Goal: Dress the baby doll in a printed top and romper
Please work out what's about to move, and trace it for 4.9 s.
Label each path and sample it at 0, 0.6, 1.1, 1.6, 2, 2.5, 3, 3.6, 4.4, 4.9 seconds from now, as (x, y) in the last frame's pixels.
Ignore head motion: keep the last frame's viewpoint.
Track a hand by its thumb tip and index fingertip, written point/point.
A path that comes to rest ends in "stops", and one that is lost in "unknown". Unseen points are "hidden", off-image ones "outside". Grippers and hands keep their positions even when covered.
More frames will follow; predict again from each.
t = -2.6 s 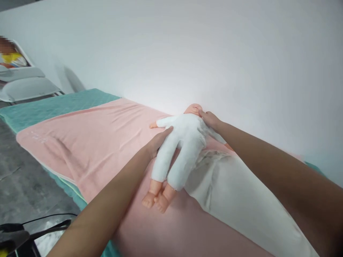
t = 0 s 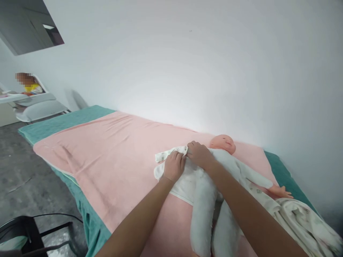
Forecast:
baby doll with white cloth body: (219, 175) (217, 175) (215, 174) (211, 172) (210, 170) (205, 170) (199, 169) (199, 168) (197, 168) (198, 171)
printed long-sleeved baby top: (183, 182) (184, 176) (179, 173) (178, 169) (179, 174) (178, 169) (191, 150) (185, 153) (190, 168) (232, 193)
left hand: (184, 157)/(184, 157) (170, 160)/(167, 155) (158, 152)/(156, 148) (156, 145)/(160, 142) (187, 148)/(183, 146) (198, 139)/(197, 141) (188, 150)/(189, 146) (182, 160)/(184, 156) (197, 156)/(198, 153) (251, 169)/(253, 167)
right hand: (188, 151)/(189, 148) (244, 164)/(244, 167) (237, 160)/(240, 159) (231, 158)/(236, 158) (231, 160)/(236, 157) unknown

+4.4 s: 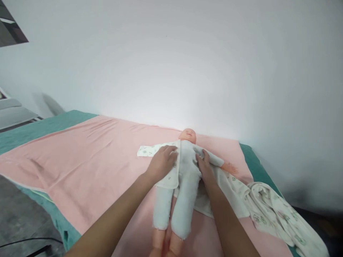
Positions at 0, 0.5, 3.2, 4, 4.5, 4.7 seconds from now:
printed long-sleeved baby top: (171, 166) (208, 184) (196, 162) (177, 161) (175, 162) (174, 161)
left hand: (177, 154)/(179, 151) (226, 160)/(228, 158) (197, 147)/(196, 146) (181, 138)/(183, 136) (157, 175)/(161, 168) (155, 184)/(161, 177)
right hand: (198, 153)/(203, 149) (212, 167)/(212, 168) (199, 150)/(199, 137) (185, 166)/(178, 154) (181, 156)/(180, 145) (182, 171)/(182, 157)

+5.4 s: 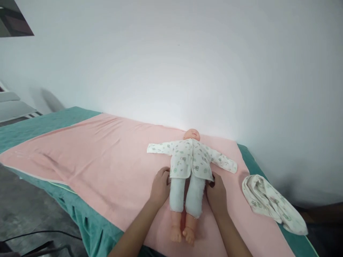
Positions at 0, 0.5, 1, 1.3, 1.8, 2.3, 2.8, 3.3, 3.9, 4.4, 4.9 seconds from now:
printed long-sleeved baby top: (191, 158) (190, 160) (191, 160) (191, 161) (191, 162) (189, 153) (189, 154) (189, 152) (188, 147) (188, 147) (174, 146)
left hand: (170, 180)/(173, 177) (167, 176)/(171, 175) (167, 177)/(169, 175) (167, 177)/(169, 178) (170, 152)/(176, 153) (167, 136)/(174, 137) (147, 139)/(148, 139) (157, 136)/(155, 130) (186, 149)/(190, 143) (184, 166)/(187, 152) (163, 147)/(163, 150)
right hand: (208, 180)/(207, 172) (211, 181)/(212, 179) (215, 187)/(210, 175) (215, 189)/(207, 174) (220, 163)/(214, 162) (214, 147)/(214, 147) (223, 152)/(224, 150) (233, 151)/(238, 149) (189, 150)/(192, 140) (188, 167)/(190, 150) (211, 154)/(211, 158)

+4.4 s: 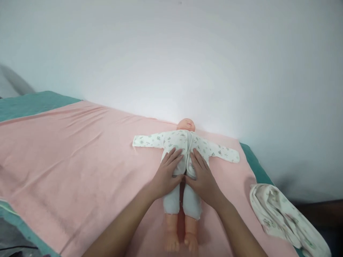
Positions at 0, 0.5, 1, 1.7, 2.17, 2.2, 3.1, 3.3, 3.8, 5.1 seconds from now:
printed long-sleeved baby top: (186, 148) (168, 145) (160, 148) stops
printed baby romper pants: (281, 216) (281, 216) (270, 205) (212, 178) (160, 225) (157, 233) outside outside (189, 223) (173, 236)
left hand: (180, 173)/(185, 155) (154, 148)/(155, 151) (136, 157)/(133, 155) outside/(213, 201) unknown
right hand: (186, 173)/(189, 152) (217, 159)/(215, 164) (278, 205)/(287, 207) (291, 196)/(246, 191) unknown

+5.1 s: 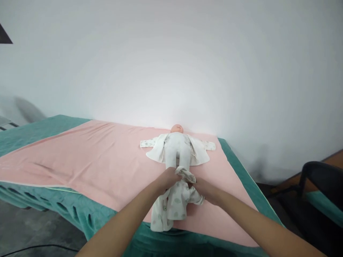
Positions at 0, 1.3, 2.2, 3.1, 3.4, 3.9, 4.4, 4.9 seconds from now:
printed baby romper pants: (176, 196) (181, 172) (176, 164) (177, 167) (178, 166) (177, 163) (178, 162) (183, 168)
left hand: (185, 177)/(184, 176) (183, 148)/(182, 150) (173, 145)/(171, 146) (174, 145)/(174, 146) (181, 156)/(181, 154) (173, 145)/(177, 146) (175, 148)/(177, 147) (177, 160)/(178, 155)
right hand: (185, 184)/(182, 180) (190, 154)/(189, 153) (174, 145)/(175, 149) (173, 153)/(175, 153) (179, 143)/(178, 144) (176, 156)/(175, 155) (176, 151)/(173, 150) (178, 159)/(179, 160)

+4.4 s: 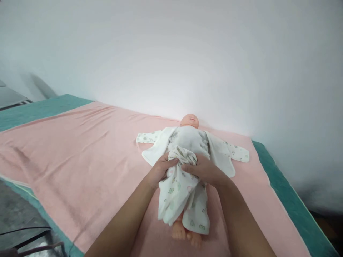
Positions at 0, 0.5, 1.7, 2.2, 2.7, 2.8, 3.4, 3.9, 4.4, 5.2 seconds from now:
printed baby romper pants: (182, 187) (188, 207) (186, 213) (182, 207) (182, 191) (182, 190) (182, 184) (183, 183) (186, 174) (190, 177)
left hand: (179, 159)/(184, 155) (175, 200)/(181, 181) (167, 223)/(168, 225) (159, 181)/(163, 175) (170, 155)/(171, 150) (171, 154)/(172, 149) (185, 146)/(191, 148) (184, 166)/(184, 168) (190, 150)/(178, 150) (168, 160)/(172, 156)
right hand: (181, 168)/(177, 161) (183, 180)/(185, 181) (187, 190)/(193, 190) (183, 188)/(185, 185) (187, 172)/(189, 176) (188, 171)/(191, 174) (187, 159)/(188, 163) (186, 168)/(188, 169) (201, 147)/(207, 151) (208, 149)/(209, 153)

